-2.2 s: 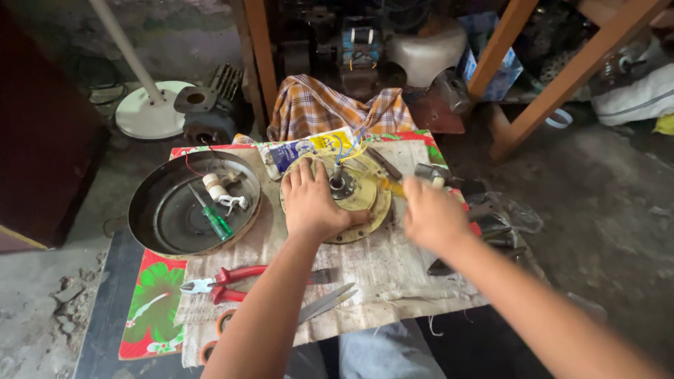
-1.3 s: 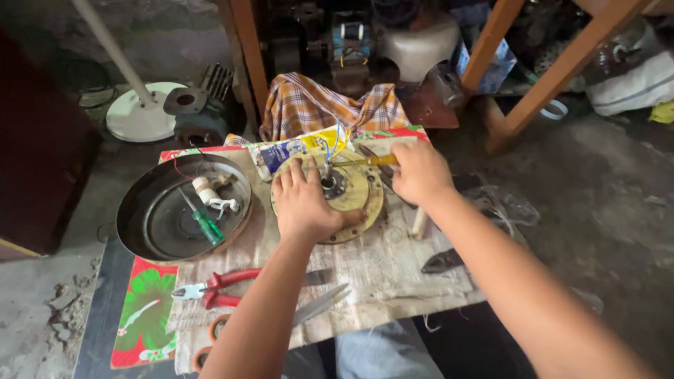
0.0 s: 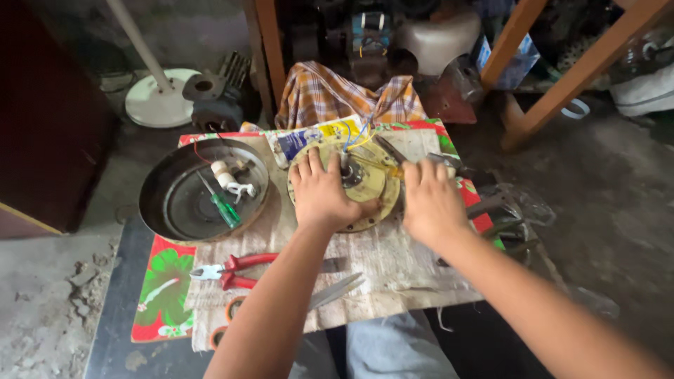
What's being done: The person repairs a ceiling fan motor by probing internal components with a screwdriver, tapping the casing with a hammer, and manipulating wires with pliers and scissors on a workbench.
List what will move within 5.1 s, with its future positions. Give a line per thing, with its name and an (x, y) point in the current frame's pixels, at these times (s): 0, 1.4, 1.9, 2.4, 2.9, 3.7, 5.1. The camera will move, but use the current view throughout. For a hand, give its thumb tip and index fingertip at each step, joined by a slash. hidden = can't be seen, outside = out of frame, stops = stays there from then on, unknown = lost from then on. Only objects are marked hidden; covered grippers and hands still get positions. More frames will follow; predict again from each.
yellow-handled screwdriver: (390, 169) (360, 133) (387, 146) (364, 133) (380, 137) (378, 194) (360, 132)
right hand: (416, 210)/(412, 167) (376, 148)/(368, 117) (404, 169)/(400, 127) (377, 144)/(371, 111) (400, 148)/(393, 112) (383, 231)/(399, 213) (378, 132)/(357, 100)

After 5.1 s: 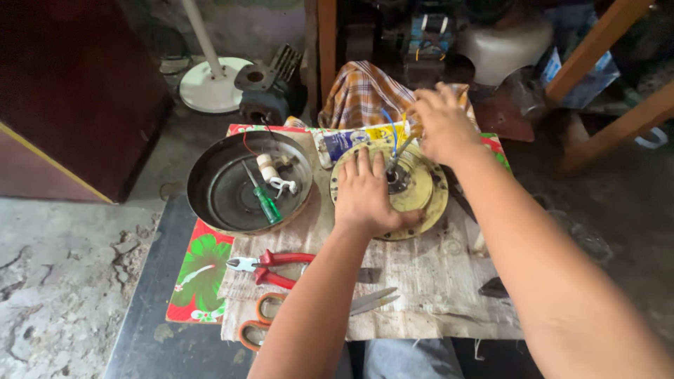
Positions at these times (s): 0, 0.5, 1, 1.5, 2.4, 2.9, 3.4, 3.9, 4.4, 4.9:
yellow-handled screwdriver: (410, 140) (444, 192) (398, 128) (442, 191) (446, 194) (393, 131) (445, 195) (409, 132) (446, 184) (402, 131)
left hand: (419, 216)/(371, 150) (423, 221)/(380, 153) (424, 213)/(375, 151) (425, 216)/(379, 150) (431, 219)/(389, 153) stops
right hand: (429, 142)/(412, 107) (449, 226)/(464, 192) (408, 141)/(393, 110) (450, 224)/(465, 207) (463, 228)/(473, 204) (395, 132)/(383, 108) (450, 227)/(469, 211) (426, 155)/(414, 116) (436, 224)/(466, 180) (419, 155)/(399, 107)

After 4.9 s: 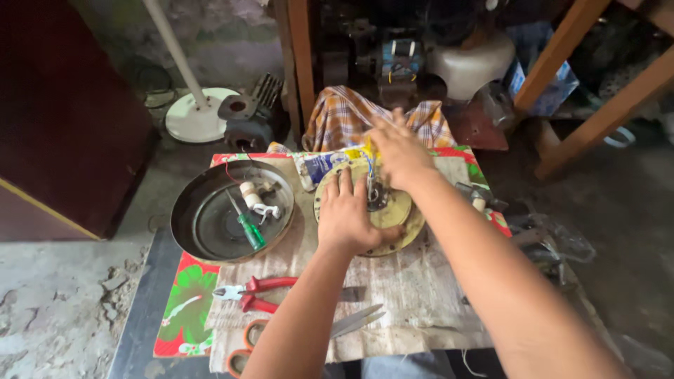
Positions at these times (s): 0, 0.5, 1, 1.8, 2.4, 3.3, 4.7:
yellow-handled screwdriver: (372, 151) (362, 225) (397, 153) (396, 148) (283, 177) (281, 187) (366, 231)
left hand: (399, 231)/(356, 171) (363, 205)/(357, 167) (398, 229)/(356, 168) (398, 229)/(358, 170) (388, 223)/(362, 170) (378, 215)/(359, 171) (388, 212)/(360, 173)
right hand: (390, 172)/(367, 128) (344, 270)/(340, 247) (390, 136)/(403, 136) (378, 130)/(383, 126) (294, 176)/(296, 178) (290, 197)/(282, 180) (357, 295)/(357, 284)

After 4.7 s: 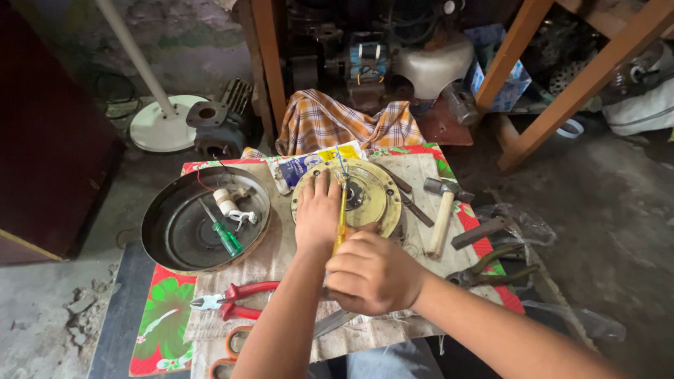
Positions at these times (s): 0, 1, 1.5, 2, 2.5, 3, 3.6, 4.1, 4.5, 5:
yellow-handled screwdriver: (341, 230) (377, 167) (384, 201) (369, 159) (388, 186) (387, 188) (387, 191) (377, 155) (393, 182) (390, 179)
left hand: (363, 211)/(334, 174) (377, 226)/(331, 180) (378, 223)/(323, 170) (378, 225)/(329, 180) (380, 226)/(325, 171) (381, 224)/(331, 172) (384, 220)/(332, 169) (385, 221)/(332, 171) (385, 217)/(335, 170) (384, 222)/(327, 168)
right hand: (336, 293)/(335, 282) (392, 177)/(385, 166) (391, 213)/(397, 200) (377, 162)/(356, 141) (399, 207)/(401, 189) (397, 211)/(399, 202) (396, 211)/(398, 200) (391, 172)/(387, 163) (387, 209)/(399, 178) (411, 202)/(403, 170)

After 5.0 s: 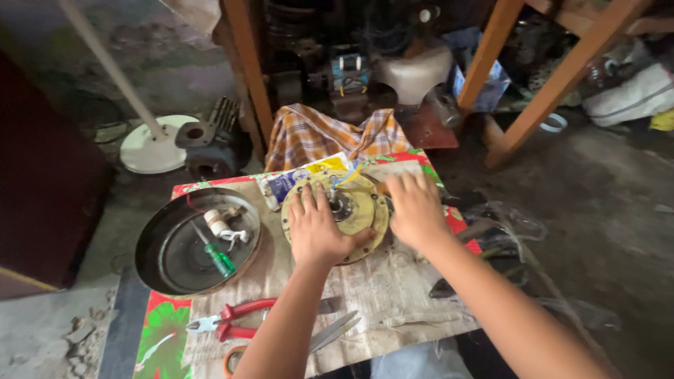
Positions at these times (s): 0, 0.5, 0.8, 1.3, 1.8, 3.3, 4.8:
yellow-handled screwdriver: (376, 189) (332, 162) (369, 174) (359, 167) (384, 204) (355, 171) (344, 158)
right hand: (398, 211)/(388, 181) (361, 174)/(327, 140) (389, 187)/(378, 163) (384, 176)/(367, 136) (411, 223)/(411, 209) (371, 177)/(356, 157) (354, 177)/(341, 137)

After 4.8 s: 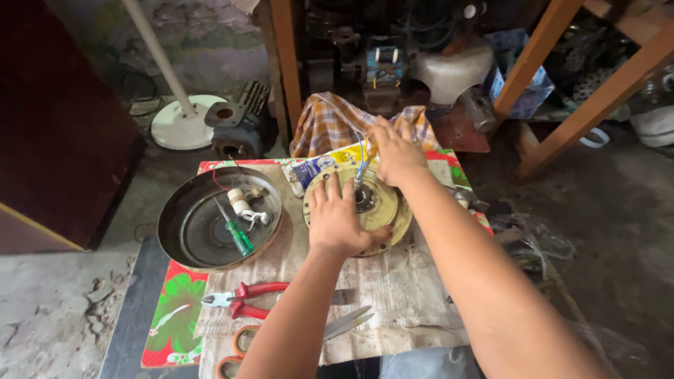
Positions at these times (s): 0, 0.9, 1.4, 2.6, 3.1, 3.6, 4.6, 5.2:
yellow-handled screwdriver: (372, 151) (386, 164) (402, 192) (405, 190) (385, 161) (374, 154) (368, 149) (408, 198)
right hand: (379, 171)/(371, 129) (401, 174)/(392, 137) (397, 209)/(406, 183) (409, 201)/(414, 189) (401, 177)/(393, 142) (392, 171)/(382, 140) (382, 172)/(367, 130) (424, 217)/(426, 202)

